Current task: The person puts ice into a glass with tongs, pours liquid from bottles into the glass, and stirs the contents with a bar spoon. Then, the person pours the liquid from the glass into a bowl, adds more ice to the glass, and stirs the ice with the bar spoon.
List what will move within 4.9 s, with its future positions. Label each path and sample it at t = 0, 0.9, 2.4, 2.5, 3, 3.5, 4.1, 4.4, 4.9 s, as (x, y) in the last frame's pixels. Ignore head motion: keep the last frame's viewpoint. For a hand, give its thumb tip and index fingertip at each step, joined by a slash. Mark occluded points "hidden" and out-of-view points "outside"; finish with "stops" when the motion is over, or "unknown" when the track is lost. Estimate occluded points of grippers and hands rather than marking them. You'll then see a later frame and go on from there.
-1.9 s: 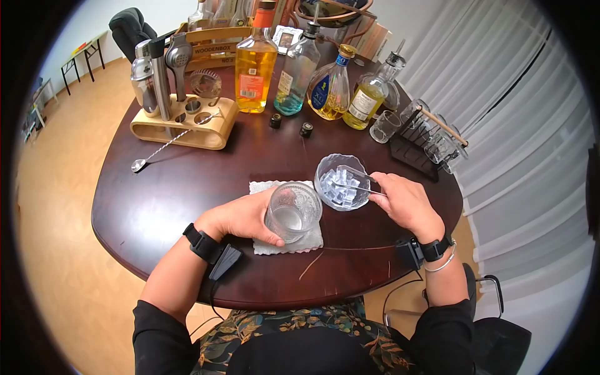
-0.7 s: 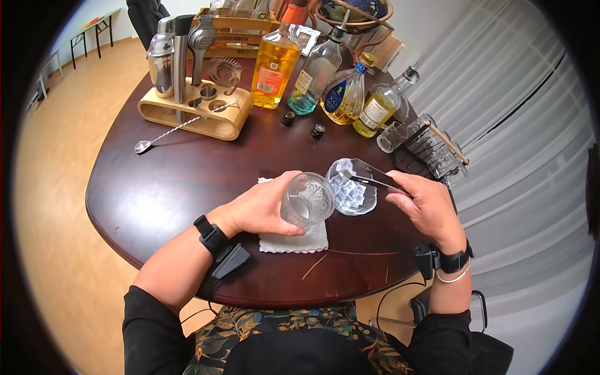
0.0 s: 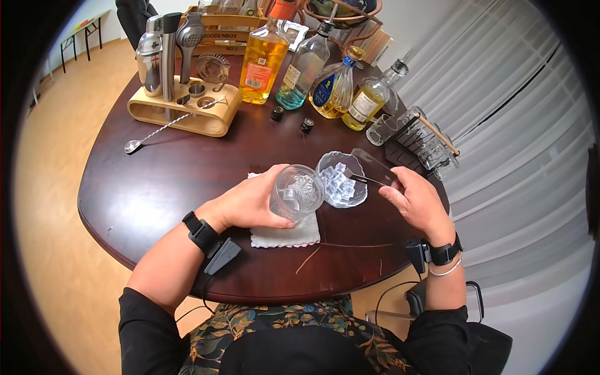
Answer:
metal ice tongs: (374, 172) (362, 180) (365, 171) (361, 171) (359, 173) (364, 163) (344, 175) (368, 173) (368, 184)
ice cube: hidden hidden hidden hidden (344, 168) (341, 156) hidden hidden hidden
right hand: (380, 190)/(391, 176) (370, 191)/(382, 189) (369, 184)/(382, 174) (366, 185)/(379, 173) (365, 184)/(377, 178) (373, 181)/(373, 167) (355, 198)/(362, 174) (377, 189)/(389, 179) (373, 195)/(387, 189)

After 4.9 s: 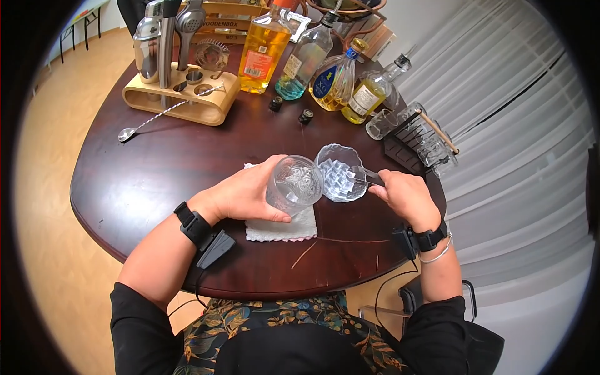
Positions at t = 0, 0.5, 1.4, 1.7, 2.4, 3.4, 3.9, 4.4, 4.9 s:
metal ice tongs: (368, 178) (369, 176) (356, 169) (347, 171) (376, 175) (374, 179) (370, 161) (343, 174) (369, 170)
ice cube: hidden (353, 172) (324, 159) (303, 174) hidden hidden hidden hidden hidden
ice cube: hidden hidden hidden hidden hidden (355, 176) (339, 151) hidden hidden
right hand: (373, 189)/(387, 184) (376, 188)/(389, 186) (363, 191)/(371, 161) (358, 196)/(364, 163) (376, 193)/(392, 174) (377, 193)/(397, 189) (371, 181)/(383, 163) (349, 195)/(362, 163) (371, 190)/(387, 173)

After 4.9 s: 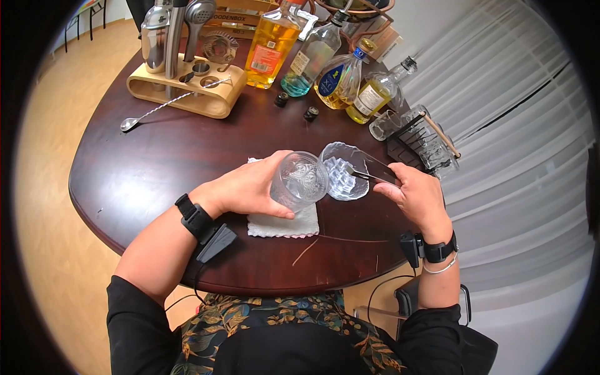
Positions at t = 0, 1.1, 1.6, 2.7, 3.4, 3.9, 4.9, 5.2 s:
metal ice tongs: (374, 169) (359, 180) (355, 182) (365, 169) (353, 169) (360, 178) (353, 175) (365, 170)
ice cube: hidden hidden (345, 179) (345, 161) hidden hidden hidden hidden
right hand: (375, 189)/(392, 173) (365, 192)/(384, 184) (363, 196)/(378, 189) (371, 188)/(387, 174) (363, 188)/(379, 174) (369, 193)/(386, 186) (358, 188)/(375, 182) (372, 184)/(387, 179)

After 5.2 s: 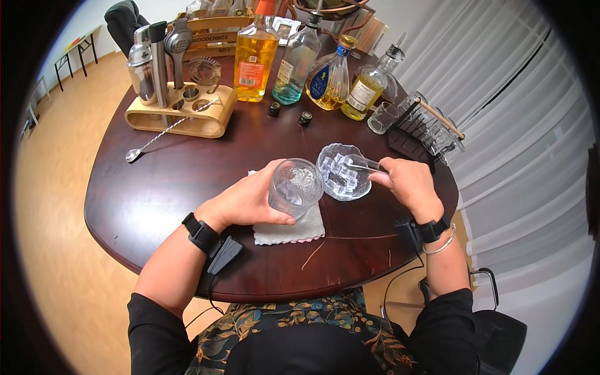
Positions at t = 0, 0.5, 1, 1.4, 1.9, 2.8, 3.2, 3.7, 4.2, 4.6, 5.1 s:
metal ice tongs: (364, 166) (348, 180) (364, 168) (359, 170) (353, 172) (387, 142) stops
glass bowl of ice: (344, 172) (344, 172) (344, 172) (344, 172) (344, 172) (350, 149) stops
pale blue bottle with pour spout: (296, 64) (296, 64) (296, 64) (296, 64) (296, 64) (296, 64) (296, 64) (296, 64) (296, 66) (297, 69) (322, 60)
ice cube: (341, 161) (312, 176) (302, 194) (298, 191) (298, 190) hidden hidden hidden hidden hidden hidden
right hand: (371, 179)/(386, 172) (359, 201)/(367, 178) (365, 189)/(378, 167) (368, 187)/(376, 163) (359, 189)/(359, 157) (344, 175)/(354, 143) (345, 170)/(357, 137) (325, 114)/(337, 85) (307, 19)/(329, 20) (303, 21)/(312, 22) (341, 0)/(347, 7)

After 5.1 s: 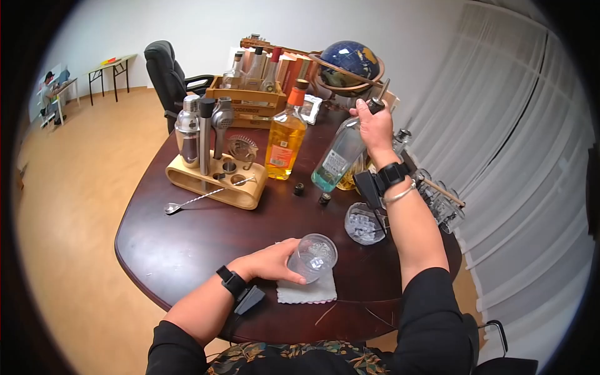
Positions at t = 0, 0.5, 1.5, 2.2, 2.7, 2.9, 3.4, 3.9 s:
pale blue bottle with pour spout: (341, 153) (394, 226) (399, 266) stops
right hand: (358, 101)/(363, 105) (407, 166)/(426, 137) (378, 251)/(366, 224) (377, 251)/(359, 228) stops

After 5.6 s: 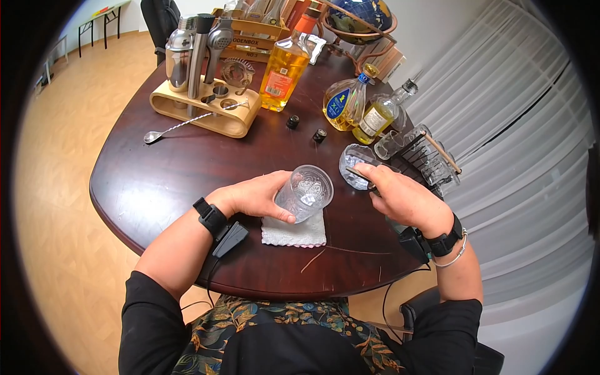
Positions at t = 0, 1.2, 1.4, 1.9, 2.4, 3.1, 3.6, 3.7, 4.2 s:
pale blue bottle with pour spout: (397, 218) (396, 220) (396, 220) (395, 220) (417, 207) (351, 83) (327, 84) stops
right hand: (377, 197)/(358, 168) (377, 199)/(357, 172) (377, 199)/(357, 171) (374, 201)/(358, 170) (416, 155)/(422, 121) (381, 34)/(401, 28) (347, 41)/(364, 32) (345, 42)/(362, 35) (337, 47)/(362, 38)

